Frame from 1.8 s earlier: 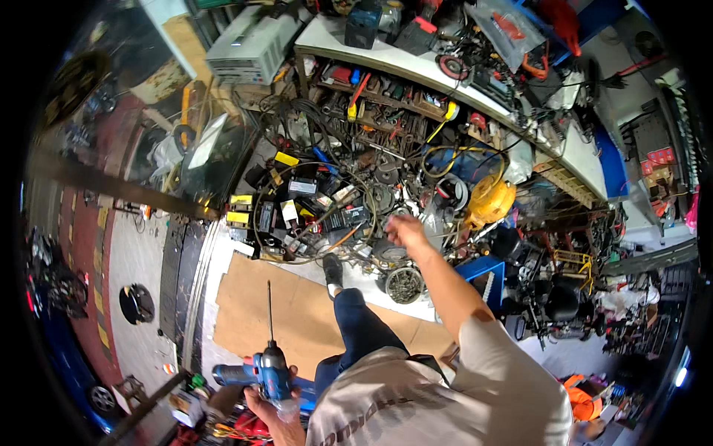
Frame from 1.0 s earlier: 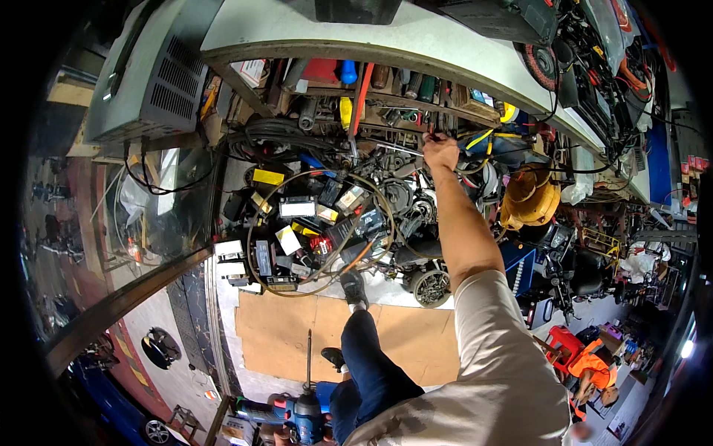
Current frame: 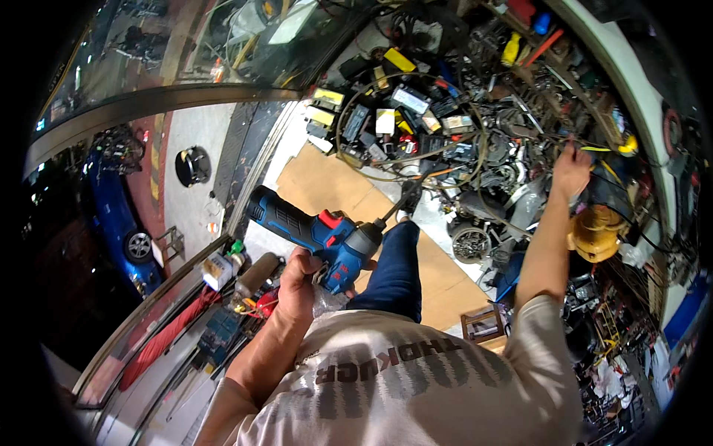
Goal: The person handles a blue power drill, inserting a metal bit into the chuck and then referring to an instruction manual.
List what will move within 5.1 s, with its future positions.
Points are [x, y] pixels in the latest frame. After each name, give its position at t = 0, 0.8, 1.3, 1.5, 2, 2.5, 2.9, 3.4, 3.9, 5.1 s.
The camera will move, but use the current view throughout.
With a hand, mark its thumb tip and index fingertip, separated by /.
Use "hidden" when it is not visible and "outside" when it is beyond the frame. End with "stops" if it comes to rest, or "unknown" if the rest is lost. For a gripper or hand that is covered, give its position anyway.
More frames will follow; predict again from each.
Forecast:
blue cordless power drill: [331, 237] [205, 296] [155, 277] [147, 278] [137, 280] [136, 283] [144, 279] [149, 281] [213, 311] [327, 435]
red-handled screwdriver: [573, 142] outside [200, 442] [195, 437] [217, 424] [198, 434] [158, 433] [148, 442] outside outside
small clear plastic bag: [326, 301] [241, 365] [202, 351] [193, 350] [183, 351] [181, 351] [189, 348] [190, 346] [232, 361] [298, 421]
left hand: [317, 261]/[348, 230] [212, 330]/[222, 293] [168, 321]/[158, 252] [163, 320]/[146, 255] [153, 322]/[132, 253] [144, 326]/[141, 257] [154, 317]/[144, 250] [165, 320]/[147, 254] [213, 332]/[220, 303] [316, 434]/[342, 437]
right hand: [571, 140]/[575, 152] outside outside outside outside outside outside outside outside outside

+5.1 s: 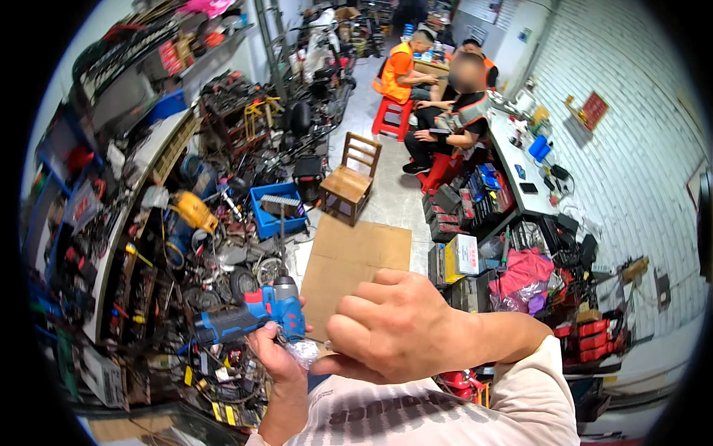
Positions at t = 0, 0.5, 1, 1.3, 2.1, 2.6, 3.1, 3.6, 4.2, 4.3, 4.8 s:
blue cordless power drill: [263, 314] [315, 292] [306, 292] [313, 291] [316, 299] [310, 298] [320, 290] [354, 302] stops
red-handled screwdriver: [322, 345] [394, 326] [389, 319] [393, 324] [404, 337] [394, 336] [399, 317] [421, 313] [430, 311] stops
small clear plastic bag: [302, 352] [338, 341] [331, 338] [335, 342] [352, 342] [345, 342] [353, 343] [360, 343] stops
left hand: [269, 327]/[267, 294] [320, 306]/[323, 278] [311, 304]/[324, 296] [316, 302]/[329, 290] [328, 317]/[323, 278] [319, 321]/[306, 273] [345, 323]/[333, 277] [384, 343]/[366, 292] [388, 340]/[366, 289] stops
right hand: [328, 362]/[349, 336] [395, 342]/[425, 324] [391, 328]/[406, 310] [401, 329]/[416, 313] [409, 355]/[440, 331] [404, 369]/[438, 328] [406, 328]/[435, 305] [426, 321]/[455, 299] [432, 323]/[469, 303] [431, 324]/[473, 300] [437, 323]/[469, 303]

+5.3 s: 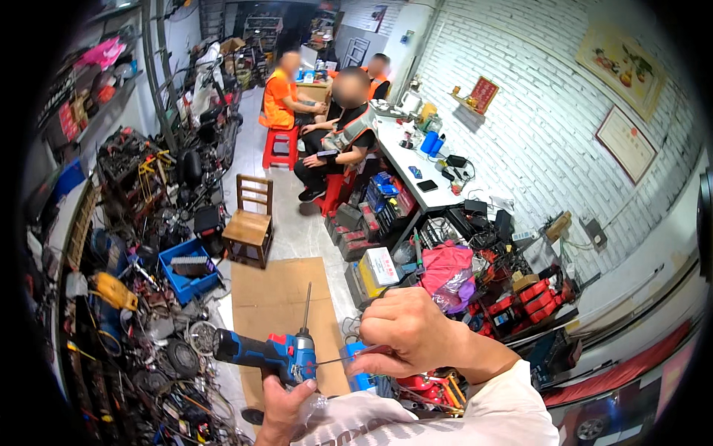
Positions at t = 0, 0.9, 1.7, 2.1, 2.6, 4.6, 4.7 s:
blue cordless power drill: [278, 355] [275, 361] [228, 348] [234, 362] [292, 364] [248, 367] [247, 367]
red-handled screwdriver: [345, 358] [373, 333] hidden hidden hidden [333, 334] [331, 339]
small clear plastic bag: [313, 408] [309, 410] [292, 380] [288, 355] hidden hidden hidden
left hand: [316, 383]/[298, 355] [307, 384]/[294, 354] [270, 350]/[228, 332] [284, 361]/[233, 338] [309, 378]/[277, 346] [271, 370]/[267, 359] [269, 371]/[266, 361]
right hand: [367, 355]/[379, 340] [387, 314]/[381, 314] [295, 383]/[283, 363] [299, 353]/[288, 355] [310, 340]/[278, 343] [378, 336]/[362, 330] [376, 341]/[359, 335]

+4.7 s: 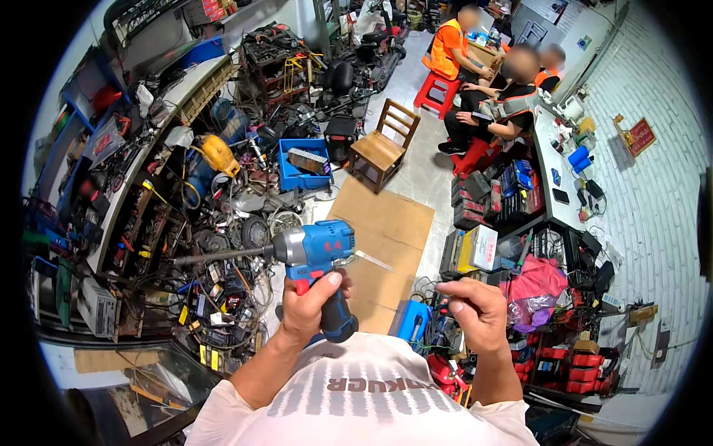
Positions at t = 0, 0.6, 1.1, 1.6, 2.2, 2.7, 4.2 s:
blue cordless power drill: [316, 261] [315, 267] [316, 262] [318, 259] [331, 258] stops
red-handled screwdriver: [414, 279] [406, 295] [412, 297] [409, 297] [414, 302] [413, 304] [403, 300]
left hand: [335, 276]/[339, 265] [338, 284]/[334, 276] [341, 280]/[333, 269] [339, 276]/[333, 265] [350, 277]/[344, 277] [345, 282]/[338, 282] [341, 280]/[335, 285]
right hand: [454, 305]/[442, 289] [447, 314]/[429, 298] [447, 321]/[430, 302] [439, 322]/[427, 303] [446, 330]/[432, 310] [447, 328]/[431, 310] [424, 318]/[417, 302]

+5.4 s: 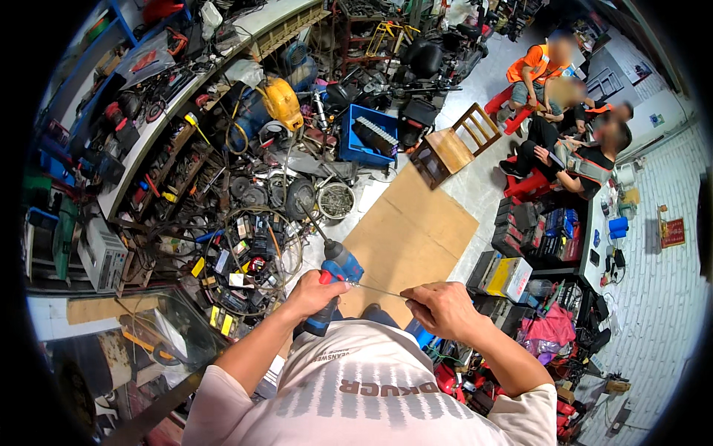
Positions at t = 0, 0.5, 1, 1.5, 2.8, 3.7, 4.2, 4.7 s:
blue cordless power drill: [335, 274] [302, 238] [330, 197] [337, 203] [336, 198] stops
red-handled screwdriver: [396, 294] [347, 244] [363, 219] [376, 198] [365, 187] [371, 185] [373, 182] [376, 182]
left hand: [347, 287]/[340, 291] [306, 249]/[306, 246] [332, 207]/[328, 209] [334, 215]/[330, 215] [337, 207]/[332, 207] stops
right hand: [412, 306]/[408, 297] [359, 253]/[365, 252] [384, 207]/[386, 207] [394, 207]/[392, 206] [381, 194]/[382, 195] [390, 188]/[384, 186] [385, 183]/[384, 185] [392, 183]/[390, 181]

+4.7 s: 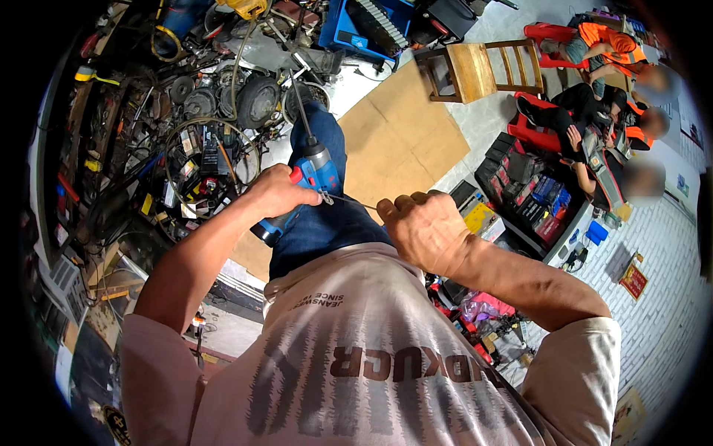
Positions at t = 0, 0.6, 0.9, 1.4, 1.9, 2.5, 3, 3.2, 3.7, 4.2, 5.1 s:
blue cordless power drill: [311, 181] [317, 183] [315, 183] [314, 182] [308, 178] [338, 186] [374, 259] [333, 294] [211, 355] [221, 317] hidden
red-handled screwdriver: [371, 207] [372, 208] [372, 208] [372, 208] [375, 201] [410, 212] [449, 225] [388, 253] [241, 311] [209, 268] [126, 111]
left hand: [311, 201]/[298, 195] [319, 203]/[298, 197] [317, 201]/[297, 196] [318, 202]/[295, 197] [319, 200]/[307, 193] [340, 199]/[335, 198] [370, 262]/[366, 263] [331, 301]/[331, 294] [199, 362]/[220, 354] [214, 325]/[226, 318] [271, 355]/[281, 354]
right hand: [395, 225]/[394, 210] [398, 226]/[394, 209] [395, 225]/[397, 214] [387, 218]/[391, 218] [397, 213]/[406, 215] [438, 189]/[424, 190] [429, 234]/[410, 236] [365, 276]/[359, 270] [233, 312]/[223, 303] [210, 271]/[204, 259] [125, 122]/[129, 110]

